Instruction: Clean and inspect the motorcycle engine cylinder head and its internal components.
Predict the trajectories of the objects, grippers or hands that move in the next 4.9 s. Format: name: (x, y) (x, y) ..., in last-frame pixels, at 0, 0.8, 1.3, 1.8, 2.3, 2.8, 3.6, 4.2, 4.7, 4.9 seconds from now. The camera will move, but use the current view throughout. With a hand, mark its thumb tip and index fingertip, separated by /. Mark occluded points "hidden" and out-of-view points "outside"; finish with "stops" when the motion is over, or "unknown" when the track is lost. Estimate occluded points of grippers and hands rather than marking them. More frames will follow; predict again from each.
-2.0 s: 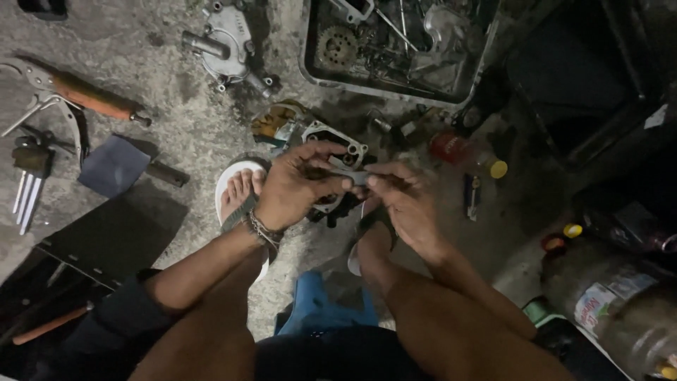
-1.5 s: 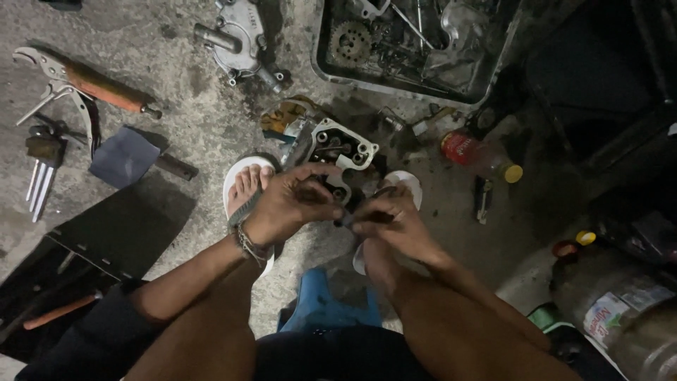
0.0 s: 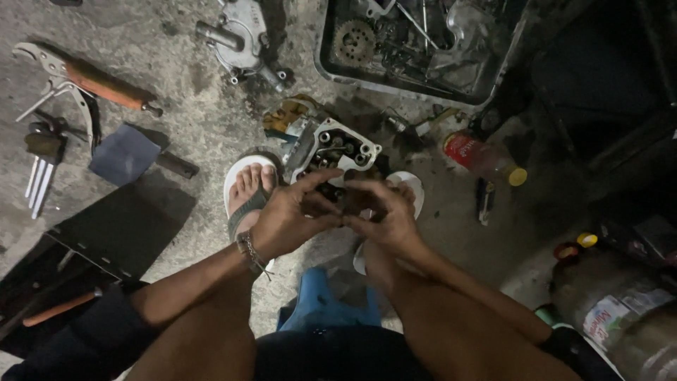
small folded piece of grey sandpaper: (345, 215) (366, 165) (372, 162) (362, 171) (372, 162) (415, 146) (378, 164) (386, 151) (431, 151) (392, 156)
left hand: (341, 220)/(342, 170) (359, 182)/(355, 127) (357, 182)/(354, 126) (355, 186)/(353, 127) (356, 185)/(353, 127) (354, 182)/(351, 122) (357, 173)/(354, 124) stops
right hand: (341, 222)/(348, 185) (368, 169)/(370, 161) (374, 166)/(372, 157) (367, 178)/(364, 167) (368, 164)/(386, 147) (414, 166)/(415, 140) (384, 160)/(381, 161) (383, 146)/(399, 145) (429, 145)/(436, 147) (390, 156)/(395, 159)

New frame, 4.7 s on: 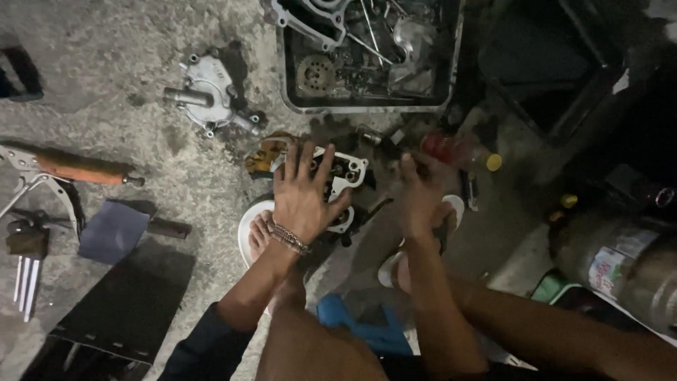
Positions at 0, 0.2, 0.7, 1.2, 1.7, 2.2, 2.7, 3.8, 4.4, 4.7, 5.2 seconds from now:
small folded piece of grey sandpaper: (408, 158) (374, 171) (370, 166) (368, 167) (364, 167) (381, 141) (365, 165) (366, 170) (364, 169) (370, 169) (370, 161)
right hand: (405, 153)/(412, 153) (373, 172)/(378, 173) (368, 168)/(377, 177) (364, 166)/(376, 163) (354, 164)/(366, 165) (378, 143)/(386, 145) (367, 170)/(366, 160) (375, 180)/(367, 170) (372, 178)/(366, 166) (374, 180)/(371, 167) (376, 169)/(370, 156)

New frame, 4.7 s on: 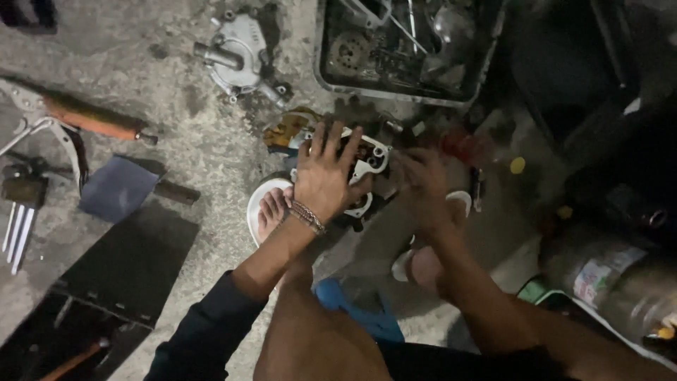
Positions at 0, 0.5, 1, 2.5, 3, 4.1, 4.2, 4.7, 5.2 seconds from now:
small folded piece of grey sandpaper: (396, 157) (398, 149) (388, 156) (403, 152) (393, 146) (397, 138) (411, 131) (379, 169) (384, 165)
left hand: (370, 177)/(359, 128) (372, 175)/(360, 129) (371, 174)/(359, 129) (370, 174)/(358, 129) (369, 173)/(358, 129) (372, 174)/(357, 130) (371, 173)/(358, 128) (363, 213)/(331, 129) (359, 223)/(324, 141)
right hand: (398, 168)/(397, 154) (402, 157)/(400, 143) (391, 162)/(387, 153) (407, 140)/(417, 138) (390, 145)/(399, 145) (396, 140)/(402, 144) (410, 134)/(416, 132) (390, 173)/(384, 161) (403, 190)/(383, 162)

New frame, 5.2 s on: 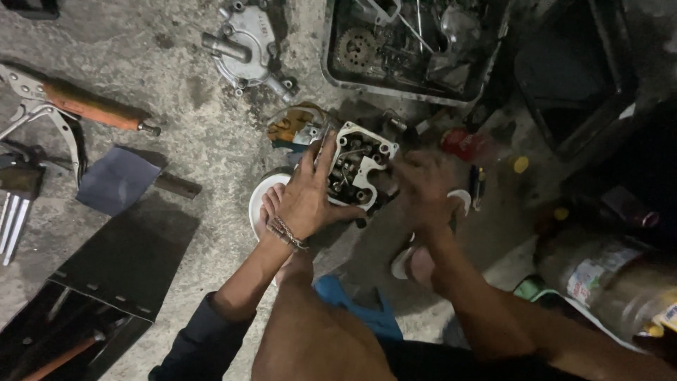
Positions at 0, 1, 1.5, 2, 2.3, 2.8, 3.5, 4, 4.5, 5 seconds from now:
small folded piece of grey sandpaper: (395, 162) (378, 171) (368, 162) (367, 175) (366, 167) (367, 166) (372, 171) (378, 176) (365, 167) (369, 163)
right hand: (413, 186)/(393, 159) (392, 178)/(376, 169) (382, 171)/(368, 159) (370, 184)/(363, 175) (376, 172)/(372, 161) (362, 190)/(364, 160) (375, 163)/(381, 156) (387, 165)/(393, 161) (362, 168)/(369, 165) (369, 162)/(378, 165)

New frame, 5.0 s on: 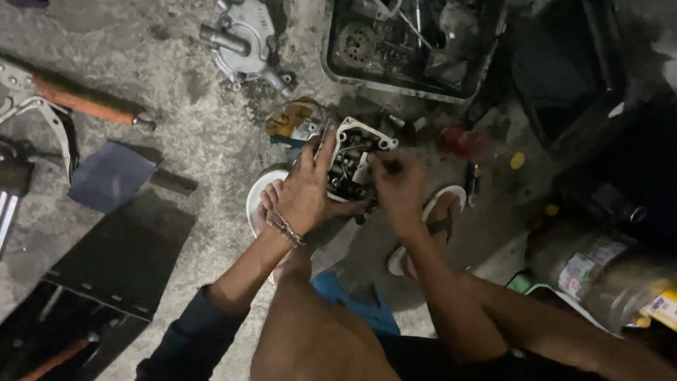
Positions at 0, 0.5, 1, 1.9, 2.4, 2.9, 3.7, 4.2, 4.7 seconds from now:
small folded piece of grey sandpaper: (370, 158) (367, 160) (368, 171) (371, 169) (368, 162) (368, 164) (396, 148) (365, 178) (390, 146)
right hand: (371, 157)/(380, 159) (368, 159)/(377, 166) (369, 166)/(374, 170) (368, 165)/(373, 167) (371, 163)/(373, 159) (366, 176)/(375, 167) (391, 141)/(400, 145) (360, 178)/(369, 178) (389, 139)/(405, 147)

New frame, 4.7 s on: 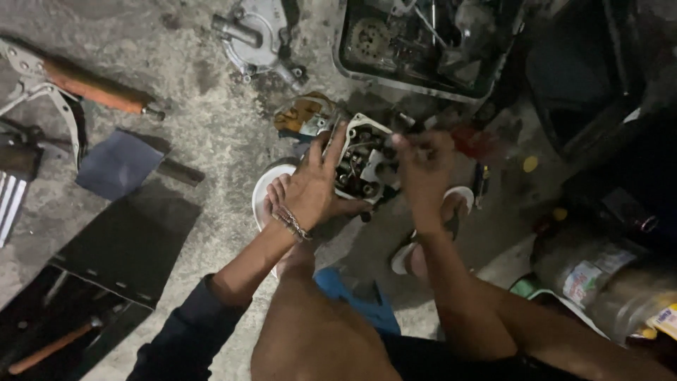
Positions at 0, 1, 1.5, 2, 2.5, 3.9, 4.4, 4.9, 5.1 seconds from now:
small folded piece of grey sandpaper: (397, 142) (381, 179) (375, 170) (379, 172) (432, 162) (386, 188) (380, 183) (383, 192) (382, 197)
right hand: (396, 135)/(412, 143) (378, 181)/(389, 180) (369, 165)/(386, 168) (377, 176)/(392, 188) (430, 158)/(424, 180) (382, 196)/(383, 180) (383, 200)/(383, 185) (386, 197)/(379, 189) (391, 203)/(379, 196)

